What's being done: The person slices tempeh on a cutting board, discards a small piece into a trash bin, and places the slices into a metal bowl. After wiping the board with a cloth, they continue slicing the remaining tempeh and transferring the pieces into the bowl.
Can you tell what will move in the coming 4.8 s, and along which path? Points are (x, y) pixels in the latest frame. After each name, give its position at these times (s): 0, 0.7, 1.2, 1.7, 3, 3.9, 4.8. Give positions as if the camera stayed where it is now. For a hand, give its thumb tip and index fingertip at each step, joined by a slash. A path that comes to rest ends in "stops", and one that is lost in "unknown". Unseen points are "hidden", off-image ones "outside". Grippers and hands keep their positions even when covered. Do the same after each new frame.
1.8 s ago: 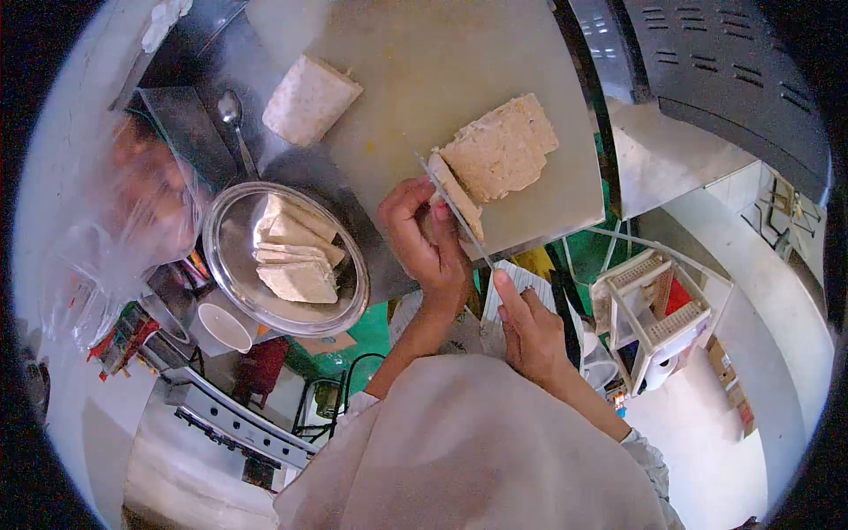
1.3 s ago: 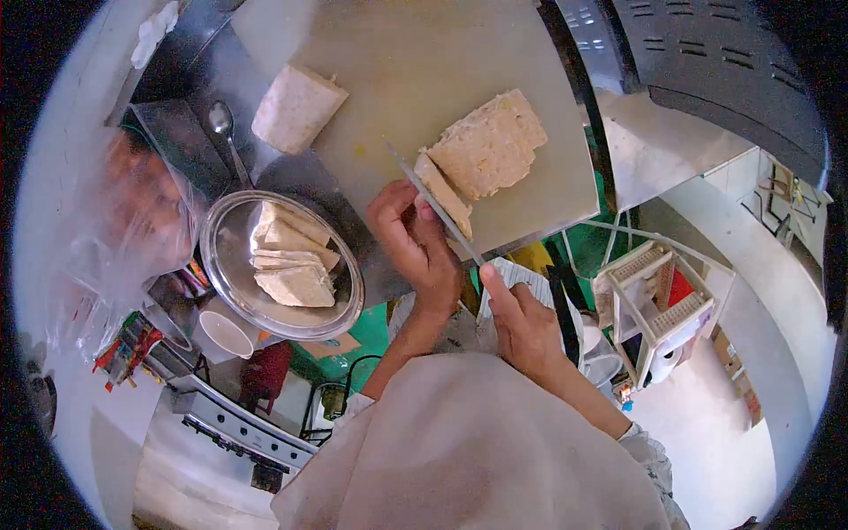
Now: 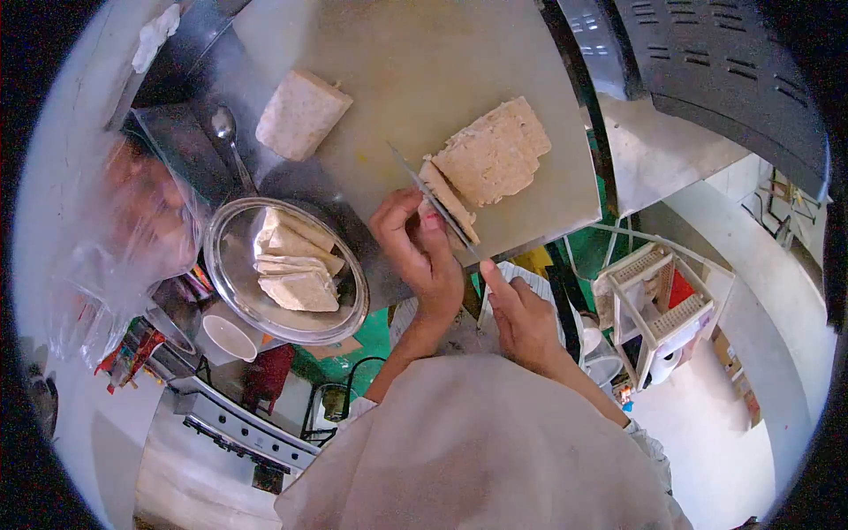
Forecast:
large kitchen knife: (450, 223) (486, 217) (490, 206) (484, 207) (486, 217) (472, 205) (469, 200)
small cut piece of tempeh: (441, 205) (438, 185) (438, 182) (435, 183) (437, 184) (438, 190) (421, 210)
left hand: (428, 210)/(411, 192) (453, 207)/(427, 187) (463, 209)/(435, 188) (454, 206)/(428, 185) (455, 205)/(429, 188) (452, 204)/(426, 188) (404, 226)/(389, 199)
right hand: (493, 298)/(484, 258) (503, 302)/(507, 269) (503, 298)/(511, 273) (505, 304)/(505, 261) (507, 309)/(513, 269) (499, 295)/(498, 253) (503, 266)/(501, 231)

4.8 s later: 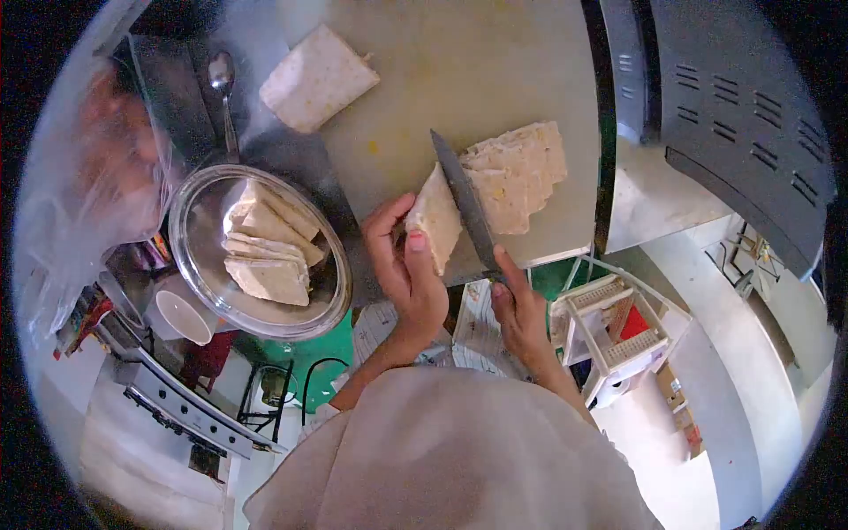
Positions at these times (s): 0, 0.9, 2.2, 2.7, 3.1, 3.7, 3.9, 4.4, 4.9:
large kitchen knife: (469, 212) (492, 217) (477, 216) (455, 277) (450, 273) (471, 257) (486, 250) (460, 270) (440, 267)
small cut piece of tempeh: (435, 217) (418, 243) (431, 230) (436, 230) (438, 230) (430, 230) (431, 230) (430, 221) (439, 226)
left hand: (417, 233)/(399, 198) (423, 247)/(396, 219) (434, 248)/(396, 197) (430, 241)/(401, 193) (428, 240)/(401, 201) (421, 237)/(391, 199) (438, 232)/(391, 193) (396, 219)/(408, 177) (413, 228)/(412, 191)
right hand: (492, 285)/(496, 249) (499, 301)/(518, 258) (488, 311)/(506, 262) (481, 355)/(487, 318) (481, 365)/(486, 322) (495, 350)/(509, 310) (501, 343)/(514, 304) (485, 350)/(494, 310) (476, 358)/(477, 323)

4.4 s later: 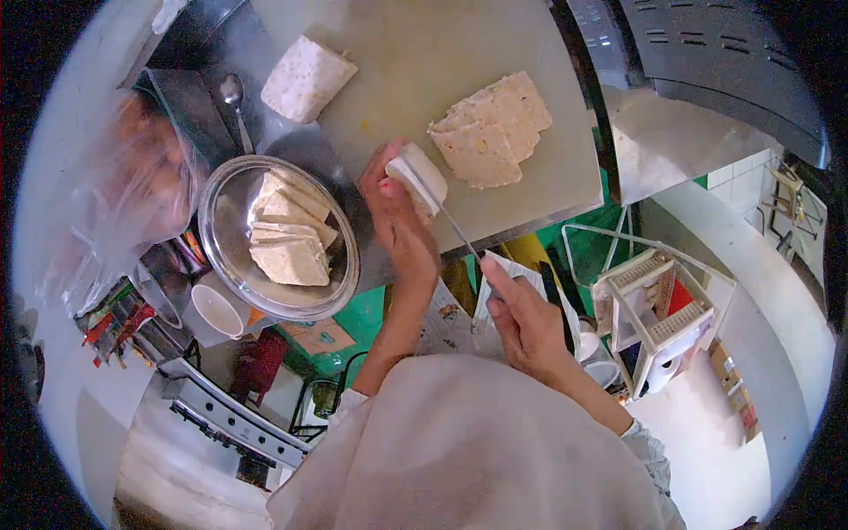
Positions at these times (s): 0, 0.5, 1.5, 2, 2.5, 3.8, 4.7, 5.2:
large kitchen knife: (450, 220) (437, 225) (529, 201) (541, 239) (547, 244) (555, 246) (556, 252) (566, 242)
small cut piece of tempeh: (417, 179) (422, 178) (418, 210) (432, 212) (444, 210) (458, 206) (464, 227) (470, 241)
left hand: (382, 178)/(394, 145) (392, 179)/(396, 153) (395, 207)/(378, 172) (418, 223)/(383, 159) (435, 224)/(394, 152) (460, 226)/(417, 148) (486, 253)/(414, 144) (503, 277)/(428, 148)
right hand: (491, 304)/(488, 254) (488, 319)/(477, 274) (544, 293)/(554, 239) (555, 371)/(577, 303) (565, 373)/(585, 304) (573, 369)/(590, 300) (570, 372)/(588, 303) (578, 360)/(595, 294)

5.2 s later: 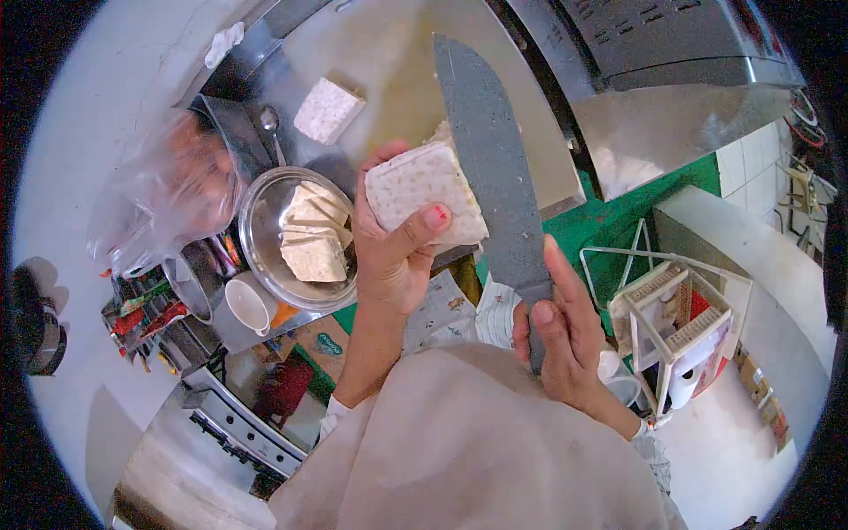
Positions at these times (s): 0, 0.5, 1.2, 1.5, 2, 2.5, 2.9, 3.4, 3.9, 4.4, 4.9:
large kitchen knife: (507, 199) (496, 202) (489, 198) (486, 194) (485, 199) (478, 195) (481, 199) (485, 193) (481, 198) (476, 191) (481, 199)
small cut piece of tempeh: (424, 193) (414, 192) (403, 188) (399, 186) (392, 186) (391, 184) (395, 177) (402, 182) (393, 176) stops
left hand: (438, 205)/(399, 141) (413, 183)/(396, 140) (402, 175)/(383, 134) (410, 181)/(381, 138) (405, 177)/(375, 133) (408, 176)/(377, 139) (398, 154)/(378, 129) (413, 170)/(383, 137) (403, 157)/(376, 128) (406, 156)/(379, 130) (412, 161)/(385, 133)
right hand: (537, 304)/(542, 241) (532, 305)/(535, 241) (530, 300)/(530, 237) (529, 293)/(528, 231) (525, 302)/(525, 240) (522, 295)/(521, 231) (524, 302)/(522, 236) (524, 294)/(523, 226) (519, 306)/(519, 237) (514, 293)/(511, 225) (519, 303)/(514, 238)

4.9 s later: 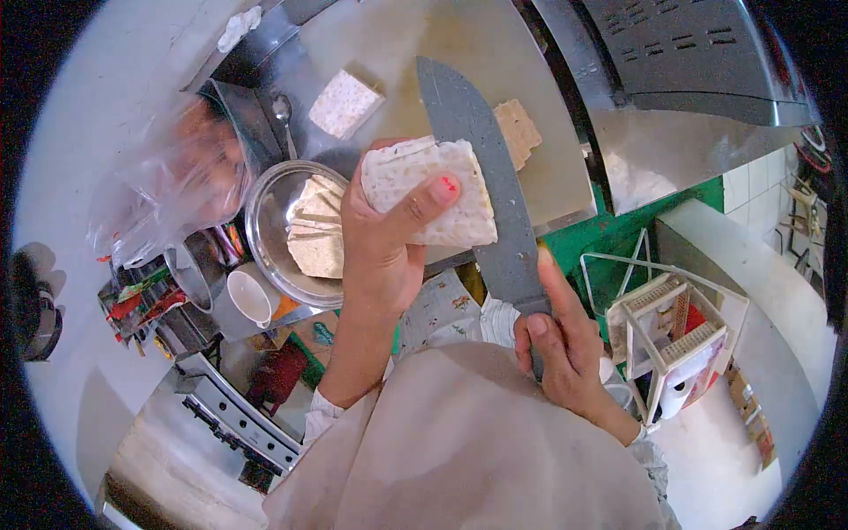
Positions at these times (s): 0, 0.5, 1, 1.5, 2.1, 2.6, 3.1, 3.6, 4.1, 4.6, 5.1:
large kitchen knife: (505, 215) (503, 210) (499, 227) (492, 216) (539, 243) (372, 229) (361, 249) (489, 184) (555, 119) (503, 94) (508, 206)
small cut piece of tempeh: (429, 191) (434, 190) (429, 194) (426, 175) (432, 150) (368, 147) (335, 146) (355, 175) (417, 220) (430, 224) (385, 196)
left hand: (449, 178)/(416, 142) (454, 173)/(422, 139) (435, 174)/(411, 138) (423, 156)/(418, 131) (408, 127)/(423, 114) (338, 117)/(369, 79) (312, 122)/(331, 81) (290, 173)/(318, 101) (438, 255)/(387, 171) (425, 227)/(439, 164) (311, 204)/(358, 134)
right hand: (535, 319)/(535, 256) (526, 315)/(527, 248) (529, 331)/(528, 269) (527, 318)/(530, 247) (595, 308)/(565, 206) (480, 411)/(454, 320) (483, 427)/(460, 348) (515, 384)/(559, 273) (495, 236)/(572, 112) (509, 189)/(511, 97) (509, 353)/(541, 278)

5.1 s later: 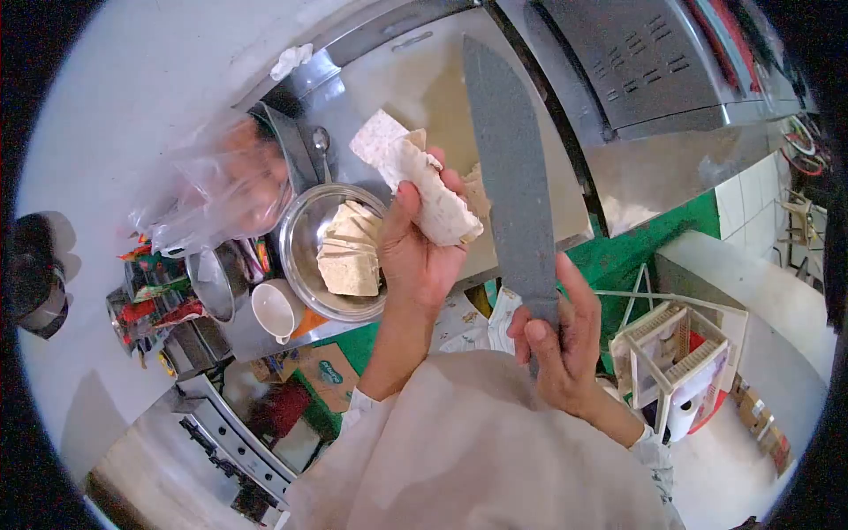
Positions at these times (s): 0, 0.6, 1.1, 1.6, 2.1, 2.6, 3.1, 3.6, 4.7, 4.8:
large kitchen knife: (521, 205) (512, 216) (536, 211) (479, 194) (552, 186) (461, 204) (464, 201) (469, 232) (473, 250) (472, 251)
small cut piece of tempeh: (435, 193) (444, 187) (439, 186) (439, 223) (441, 168) (437, 207) (447, 213) (453, 216) (460, 212) (460, 214)
left hand: (381, 193)/(415, 149) (402, 183)/(418, 138) (416, 175)/(424, 151) (439, 212)/(438, 200) (450, 176)/(437, 149) (442, 208)/(422, 184) (442, 216)/(434, 202) (451, 216)/(443, 210) (450, 203)/(445, 188) (450, 204)/(445, 190)
right hand: (528, 321)/(549, 260) (511, 339)/(531, 279) (531, 299)/(567, 238) (479, 249)/(500, 203) (539, 237)/(566, 197) (470, 254)/(484, 211) (469, 245)/(482, 207) (490, 297)/(497, 252) (485, 327)/(495, 279) (484, 331)/(492, 280)

